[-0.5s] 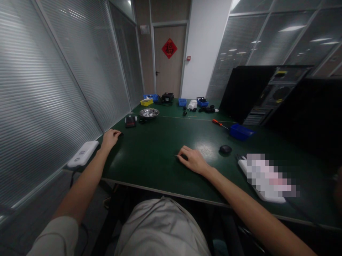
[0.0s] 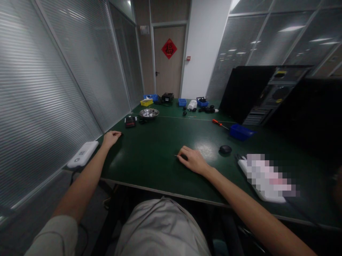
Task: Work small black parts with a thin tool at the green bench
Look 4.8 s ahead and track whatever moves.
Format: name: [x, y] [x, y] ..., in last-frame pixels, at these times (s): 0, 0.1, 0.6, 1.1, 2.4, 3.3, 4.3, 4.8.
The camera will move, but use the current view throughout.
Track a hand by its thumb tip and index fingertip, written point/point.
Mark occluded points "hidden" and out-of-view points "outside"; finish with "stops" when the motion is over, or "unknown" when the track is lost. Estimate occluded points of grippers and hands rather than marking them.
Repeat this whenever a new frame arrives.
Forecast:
small black part: [121, 134] [125, 135] [172, 155] [172, 156] [171, 155] [159, 148] [122, 135] [121, 135]
left hand: [121, 135]/[121, 134] [126, 135]/[126, 135] [172, 156]/[174, 155] [172, 158]/[173, 156] [169, 152]/[171, 153] [158, 149]/[162, 147] [122, 135]/[124, 135] [122, 136]/[123, 135]

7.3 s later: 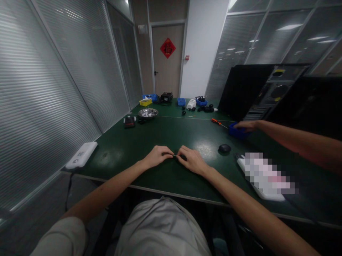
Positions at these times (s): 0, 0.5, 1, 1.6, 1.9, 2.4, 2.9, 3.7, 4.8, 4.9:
small black part: [174, 156] [175, 155] [174, 155] [171, 155] [171, 153] [168, 152] [127, 134] [117, 135] [157, 137] [171, 148]
left hand: [173, 157]/[175, 156] [173, 157]/[175, 155] [173, 157]/[175, 155] [170, 152]/[171, 150] [171, 158]/[174, 153] [169, 155]/[174, 152] [129, 136]/[131, 134] [117, 135]/[119, 135] [153, 139]/[154, 138] [167, 148]/[167, 147]

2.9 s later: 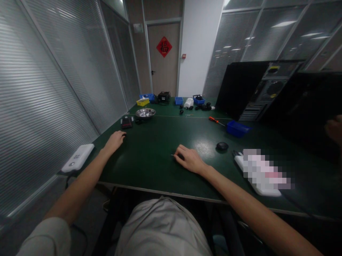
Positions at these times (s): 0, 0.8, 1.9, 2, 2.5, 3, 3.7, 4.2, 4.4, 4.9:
small black part: [125, 135] [114, 136] [154, 137] [169, 147] [171, 151] [172, 153] stops
left hand: [126, 137]/[128, 135] [114, 136]/[116, 136] [151, 139]/[152, 138] [165, 147]/[165, 146] [170, 154]/[171, 151] [169, 154]/[172, 152] [172, 156]/[174, 154] [170, 150]/[171, 150] [169, 150]/[171, 151] [172, 157]/[173, 154]

